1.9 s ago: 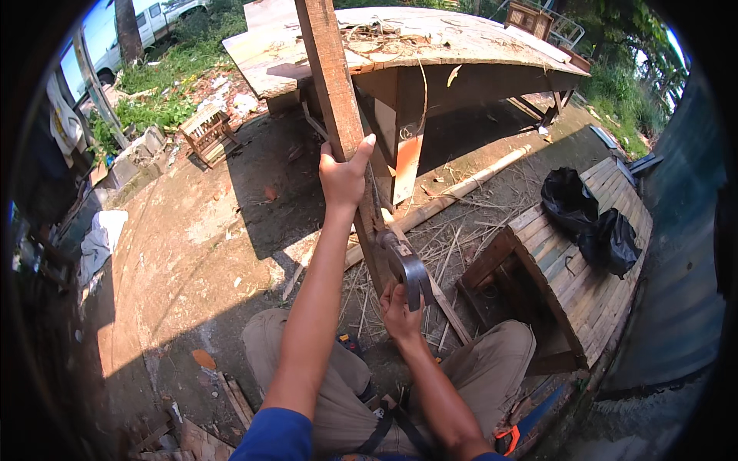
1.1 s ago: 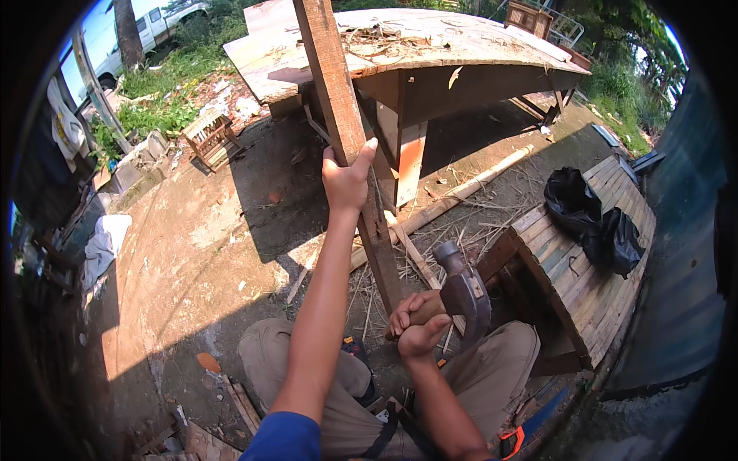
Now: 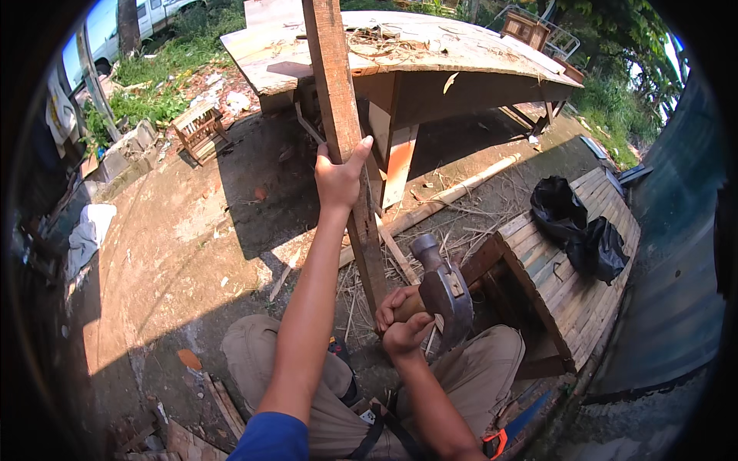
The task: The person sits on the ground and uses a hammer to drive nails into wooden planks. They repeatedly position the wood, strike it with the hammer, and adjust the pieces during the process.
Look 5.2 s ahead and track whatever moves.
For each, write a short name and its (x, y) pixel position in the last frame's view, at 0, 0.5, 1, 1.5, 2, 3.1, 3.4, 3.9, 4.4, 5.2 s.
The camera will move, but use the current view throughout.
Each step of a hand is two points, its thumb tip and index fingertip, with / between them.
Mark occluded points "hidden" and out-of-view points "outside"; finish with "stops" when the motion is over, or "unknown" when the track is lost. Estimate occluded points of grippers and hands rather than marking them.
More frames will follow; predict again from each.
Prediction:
long brown wooden plank: (352, 173) (359, 180) (357, 179) (345, 176) (359, 184) (359, 200) (379, 191) (379, 193) (380, 196) (382, 201)
claw hammer with wooden handle: (432, 297) (394, 267) (410, 289) (422, 315) (437, 317) (420, 324) (425, 307) (425, 255) (425, 260) (425, 264)
left hand: (369, 139)/(349, 140) (370, 141)/(351, 141) (366, 143)/(349, 145) (321, 147)/(337, 144) (362, 155)/(342, 141) (364, 139)/(339, 144) (387, 135)/(364, 138) stops
right hand: (415, 309)/(389, 291) (383, 284)/(385, 285) (400, 298)/(391, 311) (431, 308)/(409, 322) (449, 304)/(428, 315) (426, 318)/(410, 334) (418, 303)/(414, 323) (415, 265)/(431, 281) (440, 297)/(455, 279) (424, 277)/(456, 243)

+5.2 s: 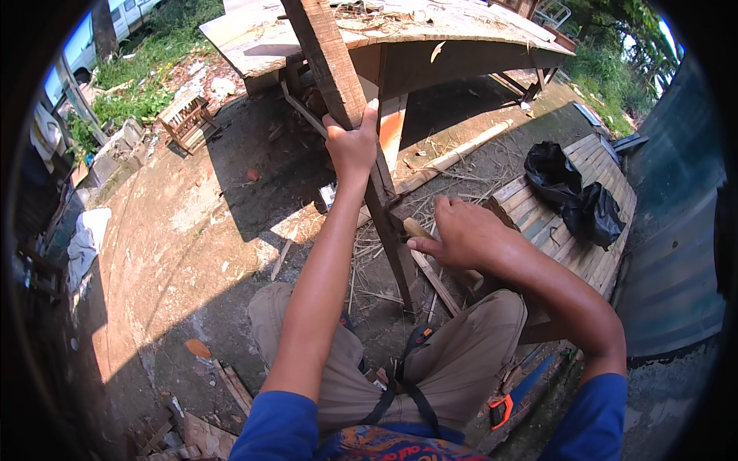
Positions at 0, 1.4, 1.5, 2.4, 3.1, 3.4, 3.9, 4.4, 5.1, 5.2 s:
long brown wooden plank: (371, 173) (368, 176) (377, 175) (328, 210) (264, 250) (281, 244) (323, 233) (327, 236) (307, 263) (306, 275)
claw hammer with wooden handle: (417, 233) (425, 233) (428, 229) (400, 257) (301, 304) (306, 304) (353, 273) (351, 259) (329, 271) (329, 277)
left hand: (375, 104)/(345, 109) (372, 107)/(339, 115) (376, 106)/(341, 113) (315, 169)/(299, 160) (228, 233)/(245, 230) (237, 219)/(250, 210) (296, 210)/(312, 212) (311, 225)/(319, 235) (312, 266)/(306, 255) (323, 280)/(320, 259)
right hand: (417, 245)/(448, 210) (412, 229)/(455, 156) (427, 257)/(453, 220) (418, 282)/(425, 264) (316, 305)/(336, 323) (309, 288)/(323, 312) (351, 263)/(357, 287) (348, 245)/(354, 265) (328, 257)/(335, 277) (329, 259)/(335, 279)

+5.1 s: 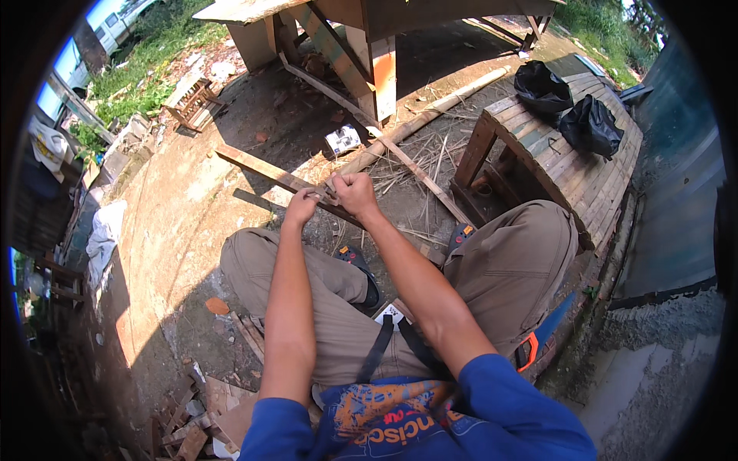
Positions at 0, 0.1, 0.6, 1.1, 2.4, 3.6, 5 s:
long brown wooden plank: (317, 196) (317, 208) (355, 234) (355, 230) (357, 145) (341, 128) (399, 104)
claw hammer with wooden handle: (334, 190) (335, 195) (321, 205) (313, 197) (434, 150) (409, 170) (493, 194)
left hand: (321, 197)/(316, 190) (333, 210)/(329, 193) (331, 234)/(326, 221) (335, 227)/(331, 217) (332, 100)/(337, 99) (346, 105)/(326, 104) (407, 112)/(392, 97)
right hand: (333, 175)/(341, 196) (333, 177)/(341, 198) (311, 198)/(317, 211) (307, 190)/(314, 203) (475, 107)/(488, 159) (436, 195)/(429, 171) (480, 193)/(490, 206)

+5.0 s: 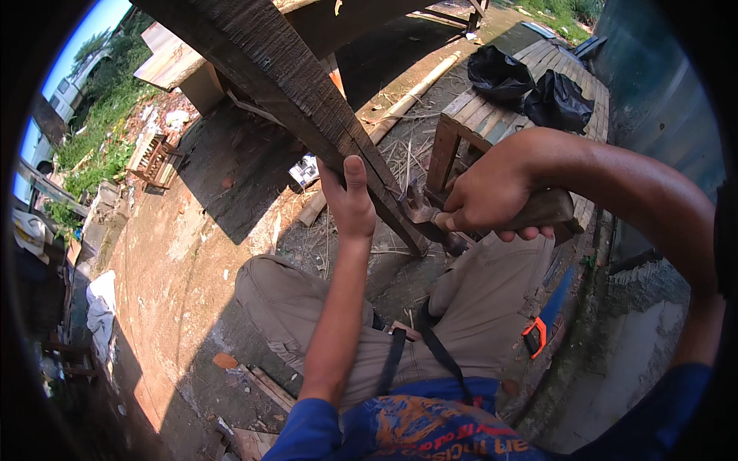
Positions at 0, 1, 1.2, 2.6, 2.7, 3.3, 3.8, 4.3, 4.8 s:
long brown wooden plank: (346, 144) (275, 191) (266, 212) (280, 224) (291, 226) (317, 251) (322, 267) (335, 266) (334, 267)
claw hammer with wooden handle: (467, 217) (463, 247) (459, 243) (483, 222) (482, 219) (458, 211) (451, 219) stops
left hand: (355, 155)/(338, 134) (195, 166)/(227, 166) (184, 190)/(207, 177) (192, 245)/(199, 225) (208, 246)/(215, 227) (249, 282)/(261, 257) (267, 277)/(281, 272) (285, 270)/(295, 279) (300, 273)/(307, 284)
right hand: (452, 222)/(466, 228) (454, 257)/(465, 265) (452, 252)/(460, 260) (477, 222)/(477, 234) (477, 220)/(477, 232) (456, 209)/(449, 223) (446, 216)/(445, 230) (442, 221)/(448, 235) (445, 218)/(449, 237)

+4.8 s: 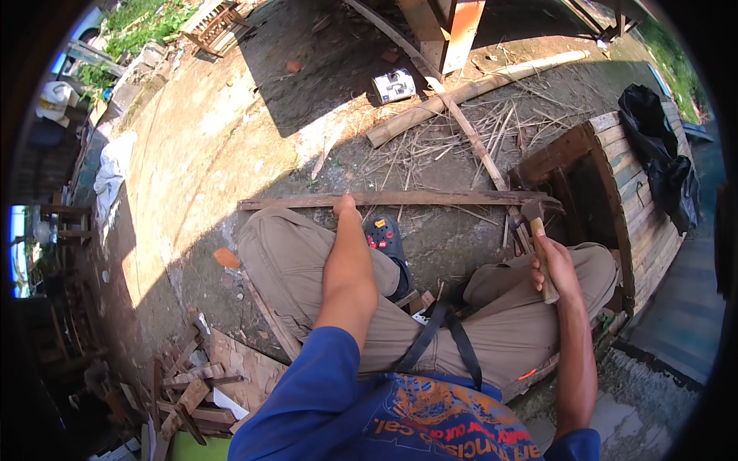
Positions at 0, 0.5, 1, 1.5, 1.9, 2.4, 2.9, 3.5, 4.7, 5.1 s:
long brown wooden plank: (381, 198) (385, 196) (417, 199) (427, 204) stops
claw hammer with wooden handle: (539, 232) (542, 234) (578, 238) (540, 251) (537, 261) (525, 255) (535, 235) (531, 240) (535, 221) (559, 230)
left hand: (342, 191)/(343, 205) (389, 201)/(355, 197) (450, 183)/(437, 177) (453, 190)/(445, 196) stops
right hand: (541, 229)/(532, 247) (544, 232)/(533, 243) (572, 237)/(565, 242) (517, 251)/(515, 259) (512, 246)/(508, 260) (507, 245)/(505, 256) (518, 239)/(514, 251) (509, 242)/(507, 254) (528, 231)/(525, 243) (538, 224)/(537, 238)

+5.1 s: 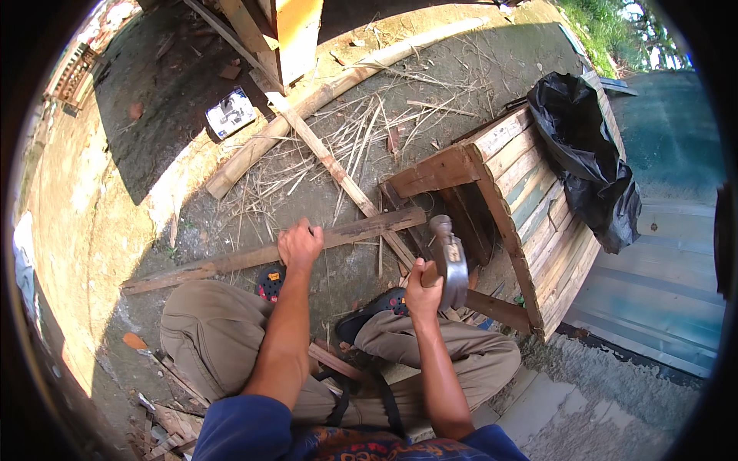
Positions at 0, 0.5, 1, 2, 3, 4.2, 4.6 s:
claw hammer with wooden handle: (443, 265) (453, 275) (494, 308) (432, 252) (419, 281) (487, 347) (450, 272)
right hand: (414, 264)/(416, 279) (420, 264)/(417, 276) (441, 264)/(437, 283) (407, 273)/(407, 285) (387, 280)/(390, 293) (430, 287)/(428, 302) (404, 279)/(408, 296)

